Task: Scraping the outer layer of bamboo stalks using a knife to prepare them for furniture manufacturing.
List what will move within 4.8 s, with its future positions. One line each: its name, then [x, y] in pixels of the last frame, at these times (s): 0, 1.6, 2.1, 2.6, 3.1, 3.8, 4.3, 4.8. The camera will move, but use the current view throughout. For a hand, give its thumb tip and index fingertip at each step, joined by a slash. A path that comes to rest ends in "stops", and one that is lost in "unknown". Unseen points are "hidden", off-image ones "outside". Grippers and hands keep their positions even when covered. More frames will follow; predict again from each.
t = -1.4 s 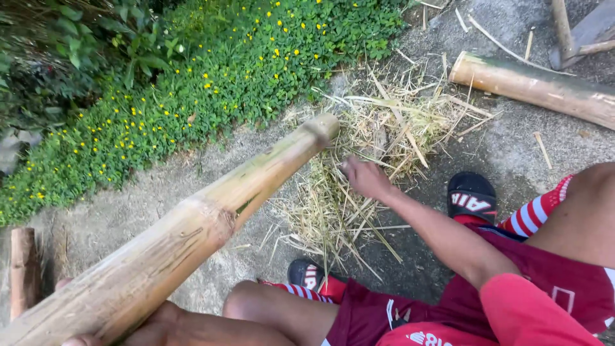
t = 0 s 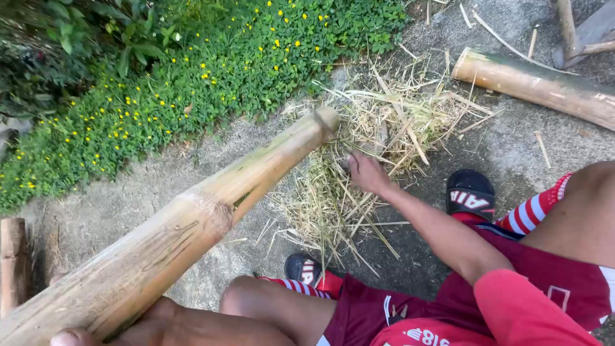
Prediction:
partly scraped bamboo stalk: [204, 213] hidden [200, 211] [201, 211] [212, 210] [216, 208] [222, 198] [223, 209]
large knife with wooden handle: [344, 159] [323, 152] [337, 138] [329, 146] [339, 152] [269, 199] [291, 160] [325, 159]
right hand: [348, 158]/[350, 165] [348, 165]/[348, 169] [345, 159]/[348, 167] [349, 156]/[350, 161] [347, 174]/[348, 178] [305, 212]/[310, 214] [313, 192]/[319, 196] [332, 176]/[333, 178]

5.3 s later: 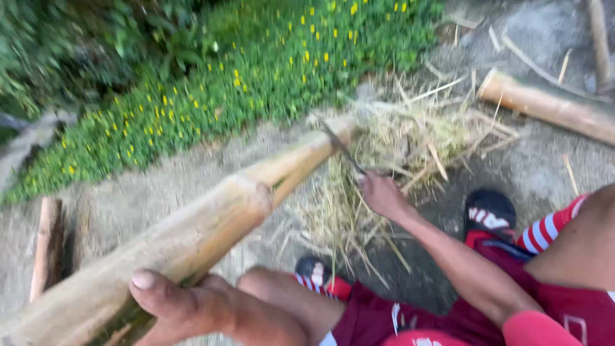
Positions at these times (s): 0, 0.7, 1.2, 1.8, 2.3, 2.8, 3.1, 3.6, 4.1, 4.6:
large knife with wooden handle: [348, 156] [314, 172] [288, 198] [342, 158] [337, 157] [341, 152] [374, 157] [314, 177] [303, 188] [323, 154]
left hand: [142, 278]/[64, 319] [143, 284]/[64, 308] [146, 283]/[67, 310] [144, 289]/[66, 308] [138, 289]/[68, 301] [135, 287]/[57, 315] [134, 291]/[55, 314] [139, 282]/[64, 320] [131, 282]/[60, 313] [142, 293]/[74, 332]
right hand: [359, 180]/[359, 185] [344, 198]/[347, 204] [332, 220]/[336, 221] [352, 184]/[356, 192] [353, 184]/[354, 193] [356, 187]/[357, 192] [377, 178]/[376, 179] [339, 198]/[340, 206] [328, 212]/[332, 212] [344, 187]/[345, 194]

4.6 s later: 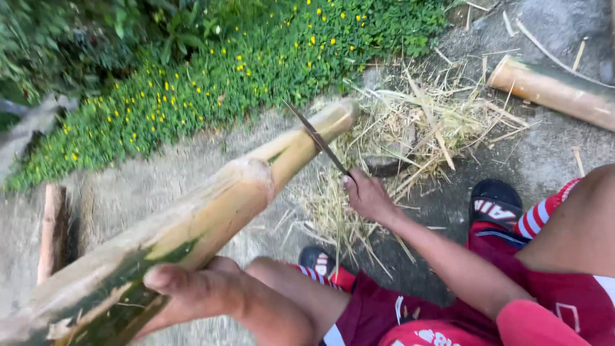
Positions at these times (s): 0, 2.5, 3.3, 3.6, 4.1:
partly scraped bamboo stalk: [248, 183] [256, 193] [261, 184] [262, 188] [263, 191]
large knife with wooden handle: [329, 152] [387, 159] [330, 168] [364, 158] [352, 161]
left hand: [155, 277]/[87, 315] [134, 306]/[95, 277] [162, 265]/[119, 243] [149, 263]/[104, 253] [150, 271]/[111, 254]
right hand: [349, 185]/[349, 192] [388, 175]/[387, 177] [360, 192]/[358, 195] [375, 182]/[374, 187] [361, 185]/[361, 194]

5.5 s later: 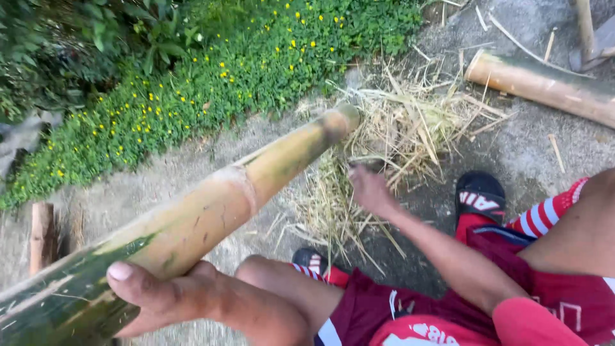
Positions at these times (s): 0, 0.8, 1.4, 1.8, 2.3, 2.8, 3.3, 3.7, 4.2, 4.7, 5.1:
partly scraped bamboo stalk: [233, 192] [233, 198] [231, 207] [230, 202] [235, 197] [230, 201] [232, 193] [229, 204] [227, 205] [230, 210] [232, 197]
large knife with wooden handle: [338, 152] [303, 182] [374, 157] [286, 199] [289, 196] [292, 195] [297, 183] [298, 189] [297, 196] [386, 161] [389, 148]
left hand: [119, 278]/[59, 302] [121, 279]/[53, 306] [116, 284]/[52, 312] [112, 281]/[50, 322] [111, 278]/[59, 311] [106, 281]/[52, 313] [114, 273]/[61, 314] [110, 282]/[60, 314] [99, 290]/[68, 287] [125, 298]/[71, 282] [190, 249]/[139, 250]
right hand: [355, 182]/[357, 184] [336, 197]/[340, 200] [373, 178]/[376, 177] [322, 215]/[330, 221] [324, 216]/[328, 221] [329, 209]/[335, 215] [331, 205]/[335, 207] [330, 209]/[335, 215] [329, 212]/[333, 218] [382, 176]/[383, 182] [382, 166]/[375, 154]

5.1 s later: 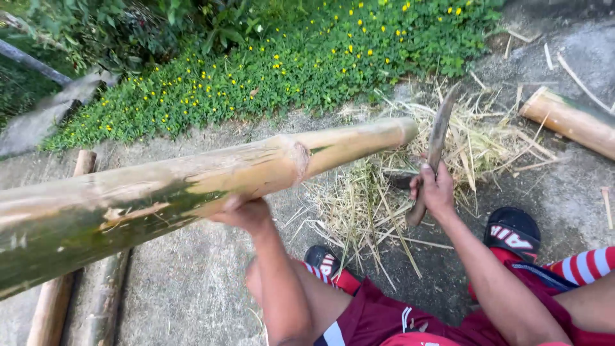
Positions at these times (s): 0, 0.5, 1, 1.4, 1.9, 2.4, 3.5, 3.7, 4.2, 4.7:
partly scraped bamboo stalk: [283, 161] [253, 183] [361, 139] [386, 147] [386, 157] [383, 140] [414, 115] [412, 118] stops
large knife with wooden handle: [434, 154] [488, 136] [530, 174] [515, 169] [487, 170] [475, 177] [484, 151] [485, 152] [428, 133] [428, 133]
left hand: [239, 198]/[188, 190] [227, 193]/[170, 175] [389, 136]/[363, 69] [409, 145]/[400, 106] [371, 206]/[356, 167] [336, 204]/[335, 164] [400, 185]/[382, 143] [401, 184]/[386, 142] stops
right hand: [424, 170]/[418, 157] [479, 149]/[476, 148] [520, 169]/[529, 164] [509, 168]/[512, 164] [483, 162]/[486, 157] [469, 162]/[470, 159] [429, 129]/[440, 135] [426, 132]/[438, 138] [427, 134]/[436, 140] [430, 136]/[440, 143]

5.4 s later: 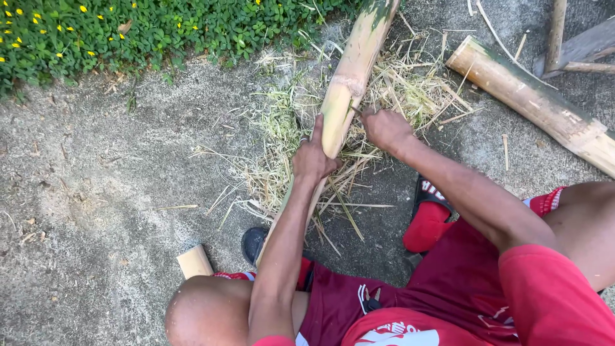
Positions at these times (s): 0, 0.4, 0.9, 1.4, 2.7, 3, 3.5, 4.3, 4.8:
large knife with wooden handle: [363, 113] [367, 106] [362, 119] [368, 102] [429, 124] [426, 123] [431, 130] [368, 95] [362, 100]
right hand: [367, 118]/[372, 122] [374, 112]/[378, 117] [372, 123]/[371, 124] [382, 109]/[381, 114] [378, 105]/[377, 100] [374, 101]/[374, 99] [378, 109]/[374, 104] [378, 103]/[379, 102] [374, 108]/[376, 105]

